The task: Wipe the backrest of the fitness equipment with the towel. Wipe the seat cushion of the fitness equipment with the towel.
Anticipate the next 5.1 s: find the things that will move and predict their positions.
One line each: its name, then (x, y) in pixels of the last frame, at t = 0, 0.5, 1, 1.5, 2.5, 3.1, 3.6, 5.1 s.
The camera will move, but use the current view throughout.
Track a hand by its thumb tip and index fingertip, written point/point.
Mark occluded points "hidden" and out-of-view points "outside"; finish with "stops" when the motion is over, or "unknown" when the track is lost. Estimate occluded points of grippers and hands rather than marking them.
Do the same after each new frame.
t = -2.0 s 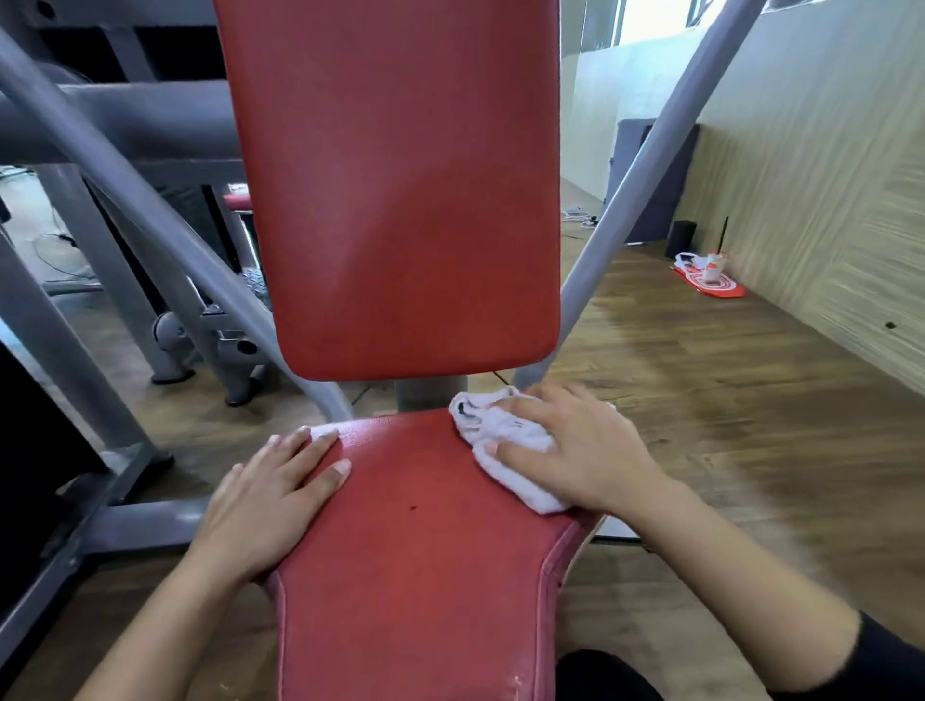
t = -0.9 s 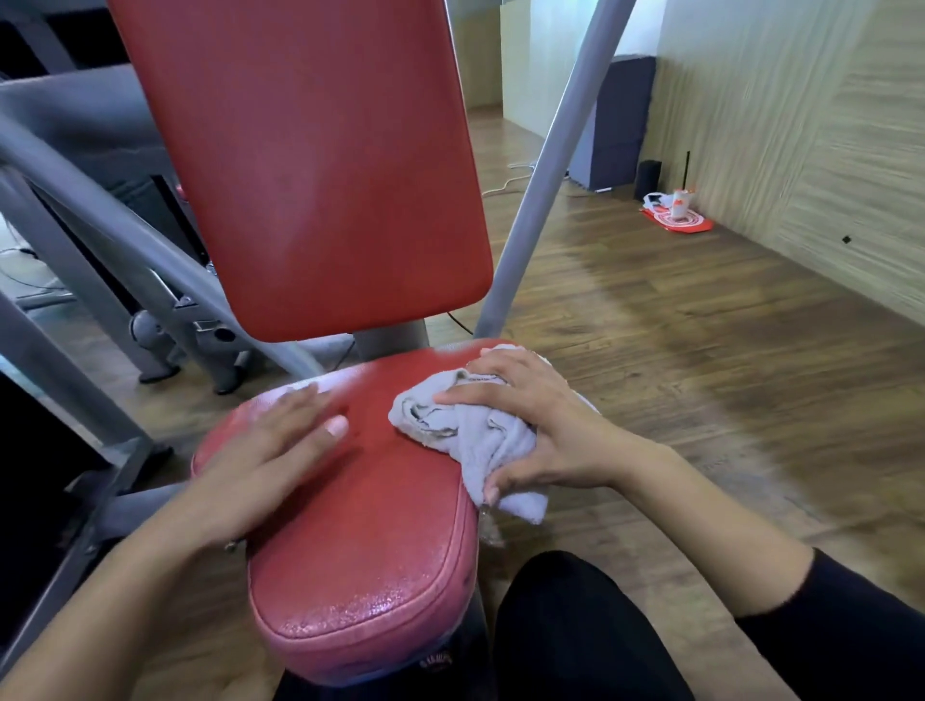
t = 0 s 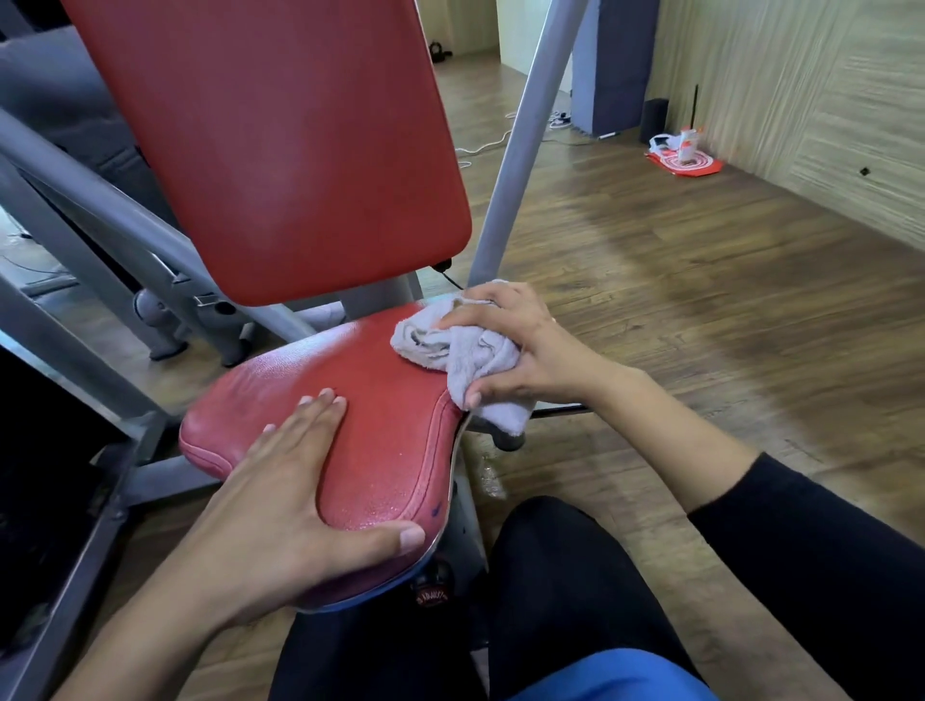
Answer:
white towel: (471, 351) (438, 395) (422, 426) (427, 396) (310, 501) (373, 381) (375, 368) hidden
left hand: (412, 560)/(351, 371) (354, 637)/(328, 411) (351, 632)/(318, 403) (357, 632)/(323, 401) (256, 642)/(237, 413) (185, 472)/(230, 401) (247, 376)/(270, 372) unknown
right hand: (458, 396)/(434, 323) (434, 452)/(405, 360) (424, 491)/(395, 388) (407, 425)/(387, 373) (250, 589)/(247, 459) (281, 410)/(318, 356) (300, 378)/(334, 355) unknown

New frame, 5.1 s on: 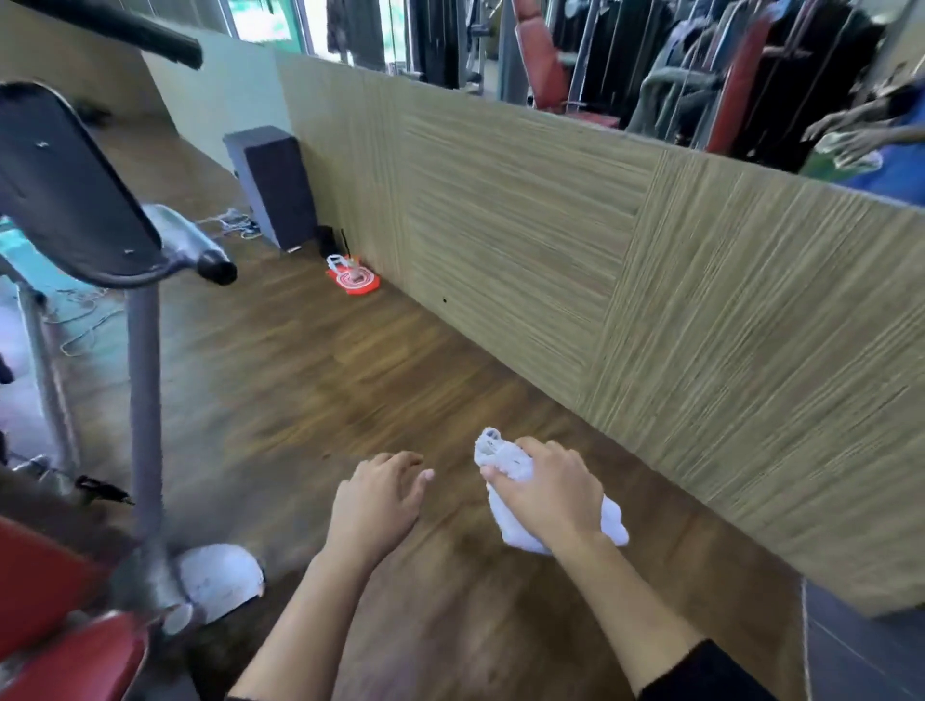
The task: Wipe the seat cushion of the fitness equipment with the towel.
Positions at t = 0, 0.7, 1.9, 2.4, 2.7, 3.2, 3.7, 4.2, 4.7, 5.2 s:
white towel: (535, 494) (521, 258) (329, 145) (223, 142) (146, 138) (5, 168) outside outside outside outside
left hand: (429, 469)/(423, 457) (462, 247)/(456, 248) (290, 149)/(279, 153) (188, 149)/(175, 154) (119, 146)/(105, 154) outside outside outside outside outside
right hand: (488, 461)/(510, 456) (496, 240)/(507, 246) (311, 142)/(316, 145) (204, 139)/(205, 141) (130, 137)/(130, 139) outside outside outside outside outside

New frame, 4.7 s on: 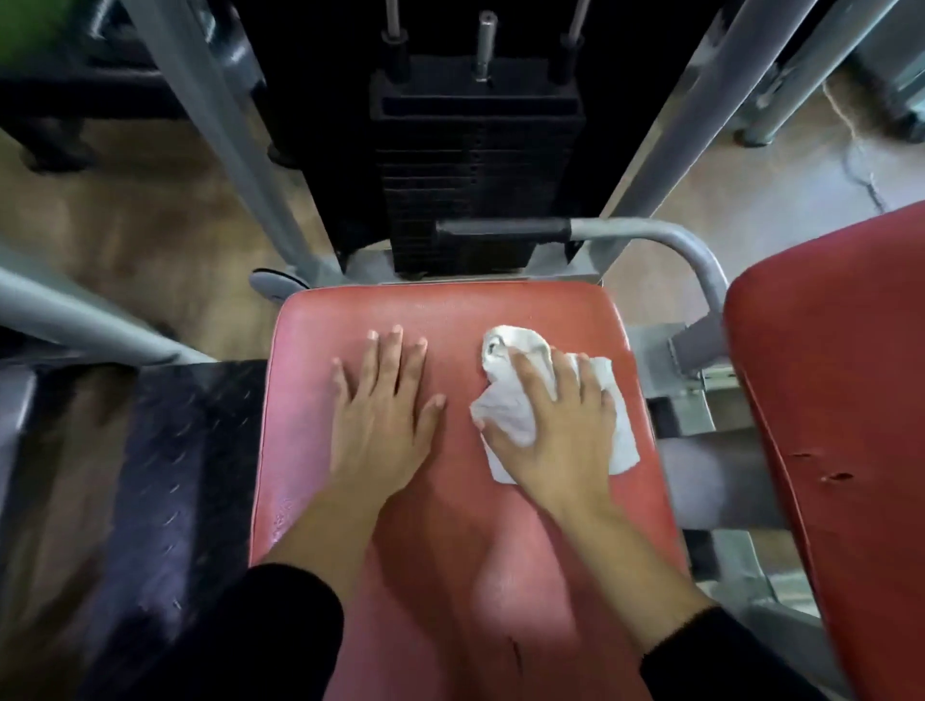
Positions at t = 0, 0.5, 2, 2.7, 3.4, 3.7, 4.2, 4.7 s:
white towel: (549, 405) (564, 356) (474, 352) (445, 371) (366, 306) (349, 324) (301, 332) (295, 352)
left hand: (436, 396)/(416, 351) (438, 394)/(420, 341) (430, 363)/(407, 308) (508, 384)/(486, 352) (427, 290)/(401, 285) (409, 316)/(383, 299) (345, 303)/(312, 297) (336, 332)/(311, 323)
right hand: (481, 414)/(519, 352) (515, 359)/(542, 318) (568, 351)/(590, 304) (581, 366)/(600, 329) (512, 327)/(529, 291) (511, 328)/(530, 291) (509, 330)/(529, 291) (463, 372)/(483, 324)

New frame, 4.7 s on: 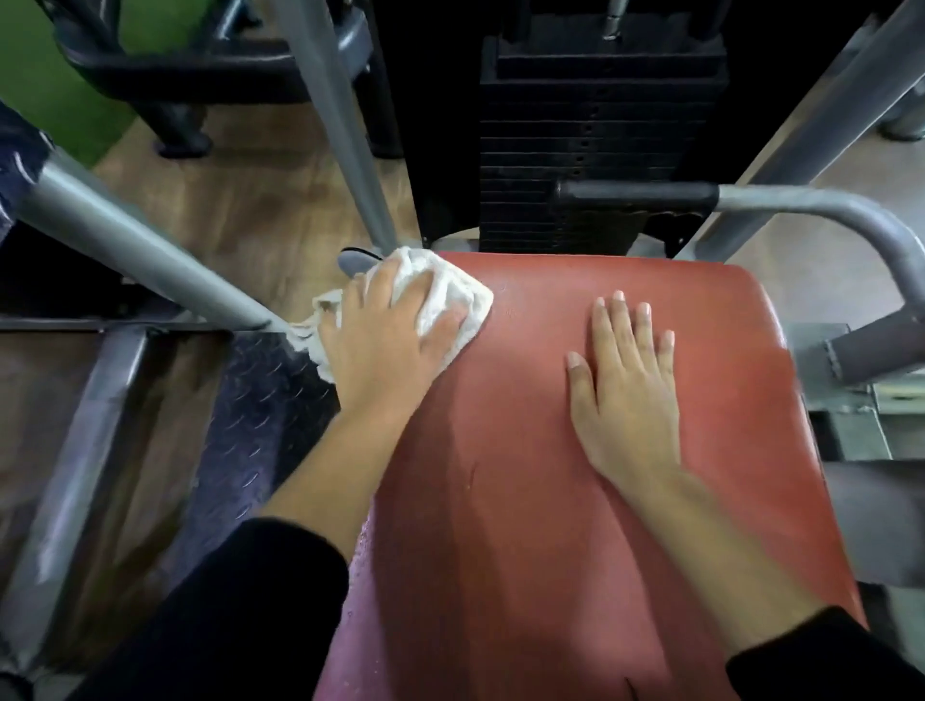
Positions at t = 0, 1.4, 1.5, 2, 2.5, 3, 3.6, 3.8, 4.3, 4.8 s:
white towel: (393, 315) (377, 479) (375, 446) (472, 466) (536, 518) (564, 544) (624, 536) (613, 541) (719, 544) outside
left hand: (438, 296)/(412, 286) (455, 448)/(413, 406) (448, 418)/(404, 380) (551, 452)/(516, 413) (624, 516)/(577, 467) (649, 548)/(603, 493) (687, 542)/(652, 451) (494, 455)/(476, 391) (535, 449)/(521, 381) (538, 456)/(519, 383)
right hand: (580, 352)/(604, 300) (661, 443)/(681, 383) (660, 445)/(680, 385) (731, 519)/(748, 449) (760, 559)/(775, 482) (788, 592)/(793, 510) (788, 574)/(799, 495) (621, 495)/(624, 425) (672, 496)/(710, 476) (735, 663)/(787, 644)

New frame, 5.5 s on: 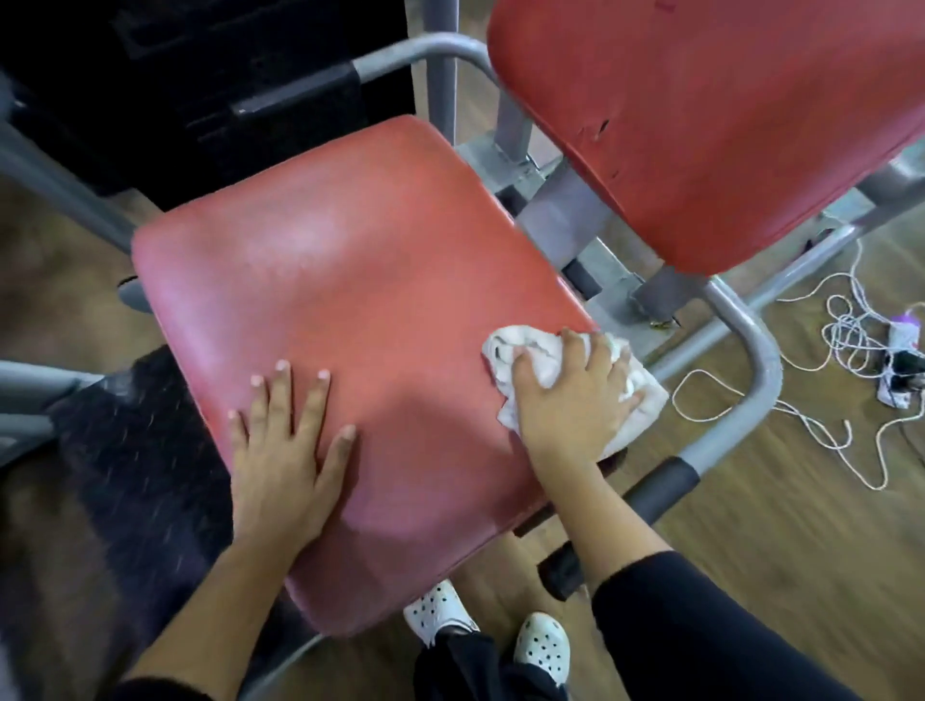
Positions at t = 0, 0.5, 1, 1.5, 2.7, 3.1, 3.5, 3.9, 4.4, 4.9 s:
white towel: (569, 390) (462, 457) (393, 523) (315, 446) (272, 568) (248, 570) (230, 475) (180, 342) (261, 565) (331, 654)
left hand: (348, 427)/(322, 376) (305, 499)/(295, 438) (248, 473)/(252, 417) (213, 433)/(218, 379) (260, 549)/(233, 532) (225, 546)/(217, 520) (194, 442)/(207, 427) (142, 316)/(159, 317) (242, 542)/(235, 499) (351, 645)/(276, 609)
right hand: (524, 354)/(560, 342) (410, 438)/(440, 402) (327, 520)/(369, 474) (339, 417)/(367, 357) (293, 407)/(302, 354) (233, 403)/(228, 354) (240, 399)/(228, 354) (244, 397)/(228, 354) (253, 463)/(263, 398) (452, 603)/(431, 543)

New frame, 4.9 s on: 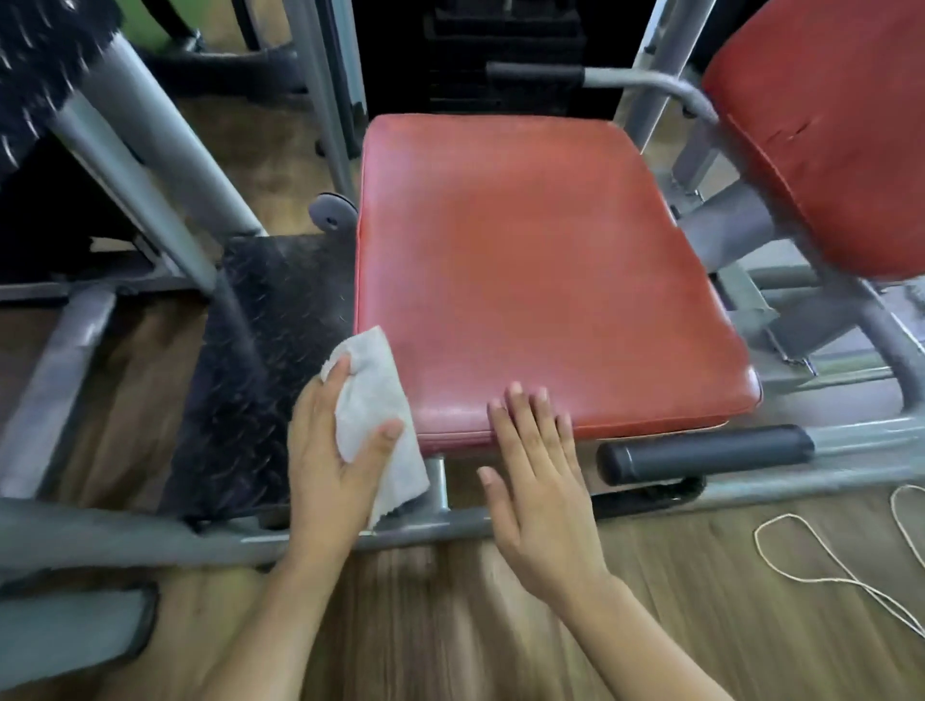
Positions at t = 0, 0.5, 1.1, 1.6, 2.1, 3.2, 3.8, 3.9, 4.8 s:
white towel: (373, 422) (380, 436) (420, 454) (393, 466) (408, 448) (424, 448) (411, 462) (439, 458) (595, 463)
left hand: (395, 419)/(352, 357) (422, 447)/(352, 392) (493, 440)/(402, 426) (454, 439)/(386, 424) (473, 434)/(434, 408) (505, 428)/(452, 408) (471, 444)/(421, 411) (494, 452)/(462, 418) (652, 440)/(592, 425)
right hand: (490, 460)/(497, 397) (586, 450)/(648, 419) (615, 427)/(714, 419) (614, 421)/(711, 416) (613, 429)/(714, 416) (613, 427)/(728, 418) (634, 421)/(745, 409) (645, 427)/(747, 410) (688, 442)/(751, 405)

